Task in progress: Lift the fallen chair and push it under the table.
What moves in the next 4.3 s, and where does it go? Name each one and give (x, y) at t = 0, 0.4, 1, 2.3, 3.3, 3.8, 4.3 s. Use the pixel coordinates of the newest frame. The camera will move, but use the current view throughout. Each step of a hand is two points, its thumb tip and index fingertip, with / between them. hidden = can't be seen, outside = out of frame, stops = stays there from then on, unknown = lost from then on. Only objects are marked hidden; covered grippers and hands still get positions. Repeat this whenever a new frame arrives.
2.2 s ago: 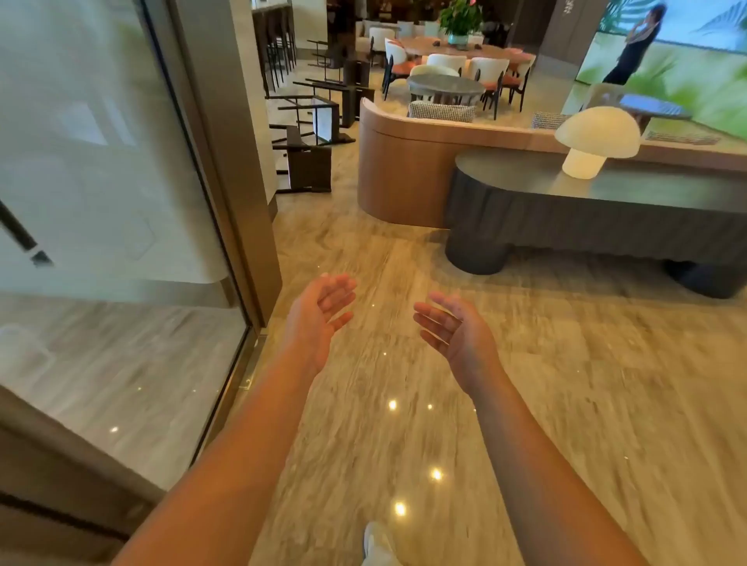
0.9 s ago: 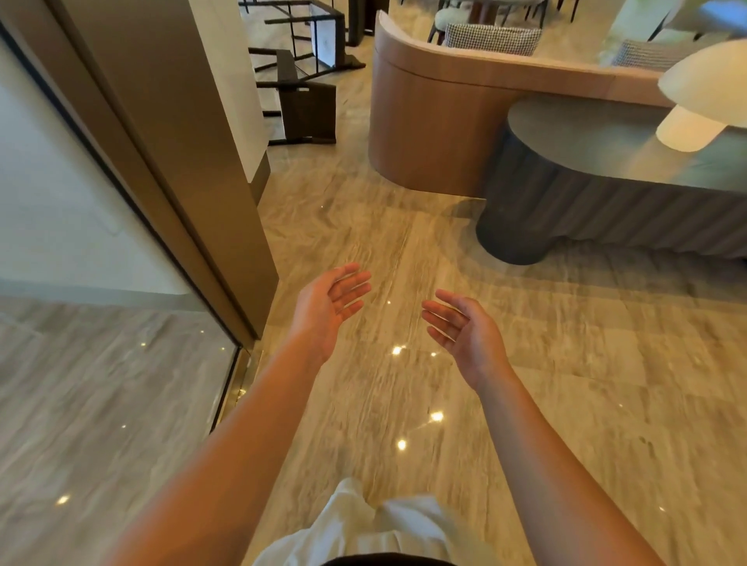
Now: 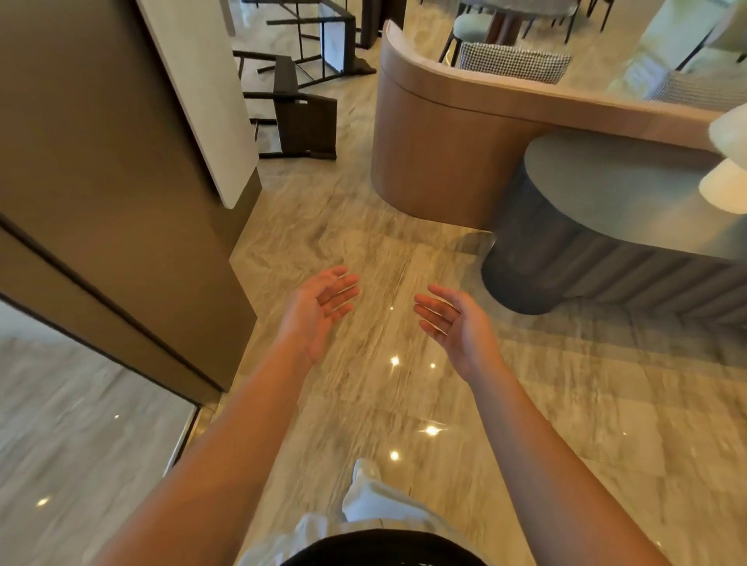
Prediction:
left hand: (334, 278)/(348, 270) (345, 233)/(350, 219) (324, 150)/(327, 139) (340, 42)/(344, 40) (304, 5)/(309, 4) outside (319, 4)/(325, 7)
right hand: (445, 290)/(428, 288) (453, 231)/(432, 235) (400, 158)/(388, 162) (394, 55)/(383, 60) (352, 23)/(345, 29) (352, 15)/(345, 19) (351, 25)/(346, 28)

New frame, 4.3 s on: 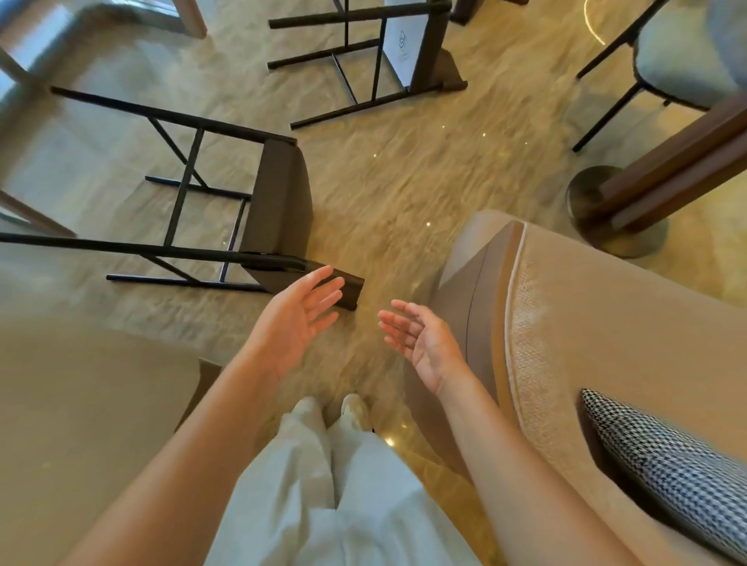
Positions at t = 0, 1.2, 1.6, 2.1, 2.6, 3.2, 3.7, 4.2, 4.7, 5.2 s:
dark brown bar chair with black legs: (261, 223) (261, 223) (261, 223) (255, 226) (249, 212) (245, 192) (224, 183) (193, 148) (185, 88) (157, 42)
left hand: (314, 275)/(334, 266) (340, 301)/(343, 297) (339, 293)/(338, 292) (339, 281)/(332, 284) (330, 269)/(317, 270) (314, 281)/(291, 264) (293, 272)/(270, 253) (264, 227)/(239, 207) (268, 132)/(253, 130) (242, 55)/(232, 54)
right hand: (408, 306)/(391, 303) (365, 304)/(361, 303) (350, 300)/(349, 294) (348, 292)/(345, 292) (338, 282)/(337, 283) (319, 245)/(319, 238) (300, 231)/(301, 226) (264, 165)/(259, 159) (250, 46)/(249, 39) outside

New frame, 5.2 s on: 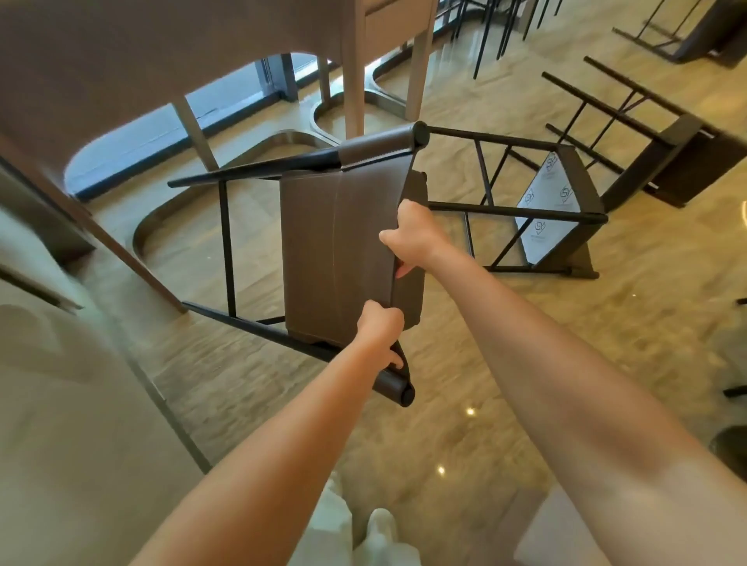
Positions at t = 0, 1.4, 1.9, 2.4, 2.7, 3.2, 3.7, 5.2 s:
dark brown bar chair with black legs: (321, 253) (278, 183) (305, 187) (292, 189) (281, 205) (268, 210) (266, 214) (223, 283)
right hand: (384, 232)/(390, 229) (308, 93)/(299, 37) (353, 98)/(343, 37) (328, 96)/(301, 39) (318, 92)/(299, 58) (266, 106)/(241, 79) (310, 187)/(318, 182) (248, 224)/(258, 225)

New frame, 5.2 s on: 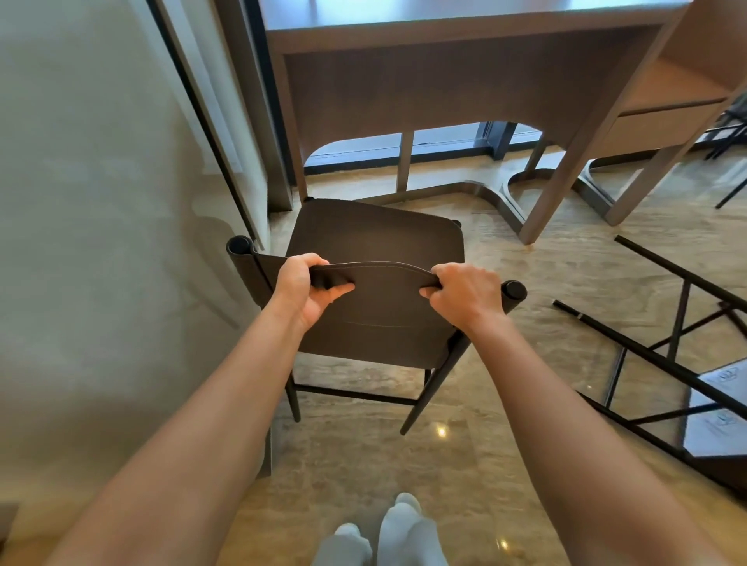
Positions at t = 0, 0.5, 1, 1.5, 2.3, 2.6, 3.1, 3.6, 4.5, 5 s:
dark brown bar chair with black legs: (373, 306) (342, 321) (334, 328) (332, 330) (326, 323) (328, 316) (334, 271) (344, 224) (341, 192) (384, 161)
left hand: (330, 267)/(332, 261) (295, 292)/(296, 284) (283, 300)/(286, 291) (276, 285)/(283, 295) (264, 287)/(264, 294) (259, 259)/(262, 283) (277, 198)/(273, 218) (284, 170)/(284, 171) (297, 143)/(298, 141) (343, 110)/(341, 104)
right hand: (426, 280)/(432, 283) (392, 294)/(404, 299) (381, 305)/(395, 309) (375, 295)/(376, 272) (380, 308)/(385, 304) (388, 305)/(391, 290) (389, 236)/(394, 226) (391, 186)/(394, 178) (401, 156)/(402, 154) (446, 129)/(446, 124)

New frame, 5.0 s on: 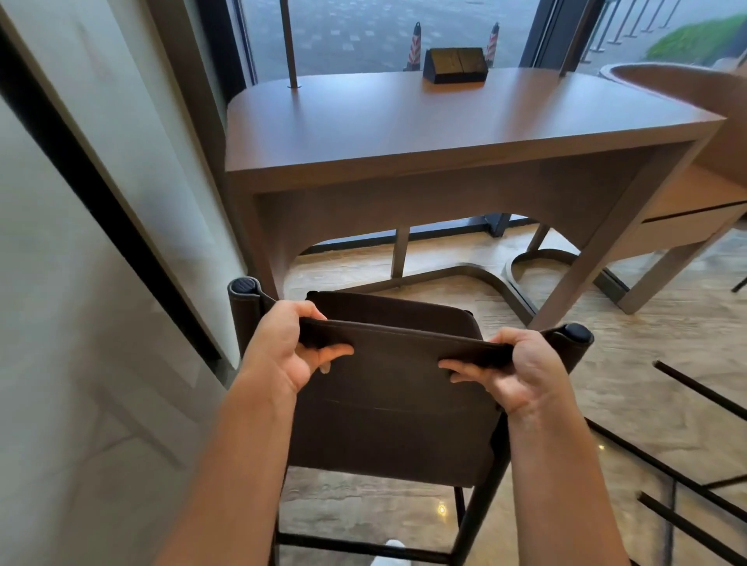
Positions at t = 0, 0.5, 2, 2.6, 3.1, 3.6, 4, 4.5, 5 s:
dark brown bar chair with black legs: (388, 406) (416, 323) (396, 246) (395, 262) (385, 268) (374, 252) (378, 252) (384, 251) (367, 317)
left hand: (324, 323)/(321, 315) (350, 263)/(347, 259) (348, 237)/(350, 227) (354, 255)/(355, 244) (355, 264)/(355, 256) (340, 247)/(336, 235) (339, 248)/(336, 237) (332, 231)/(334, 236) (359, 237)/(357, 247)
right hand: (480, 346)/(480, 336) (480, 270)/(483, 262) (434, 237)/(436, 229) (440, 255)/(443, 247) (441, 262)/(439, 252) (424, 244)/(418, 240) (423, 246)/(420, 241) (421, 231)/(424, 243) (456, 237)/(437, 248)

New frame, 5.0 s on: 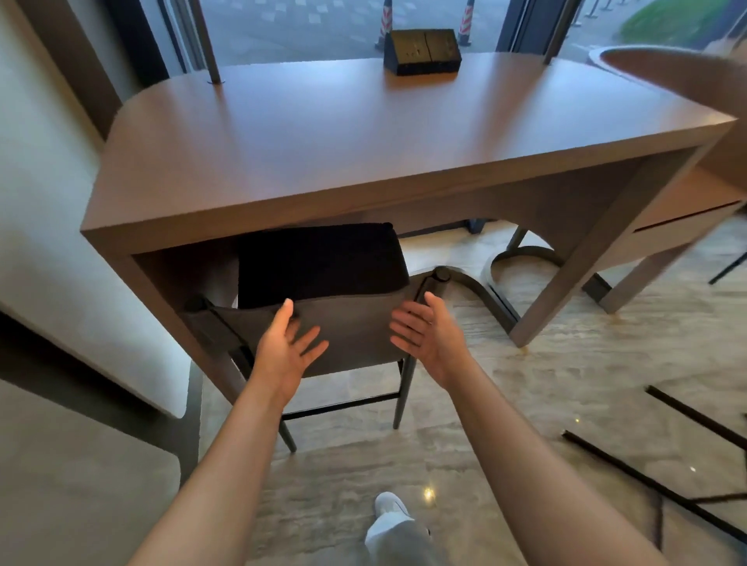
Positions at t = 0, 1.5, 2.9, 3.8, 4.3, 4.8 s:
left hand: (293, 302)/(296, 306) outside unknown

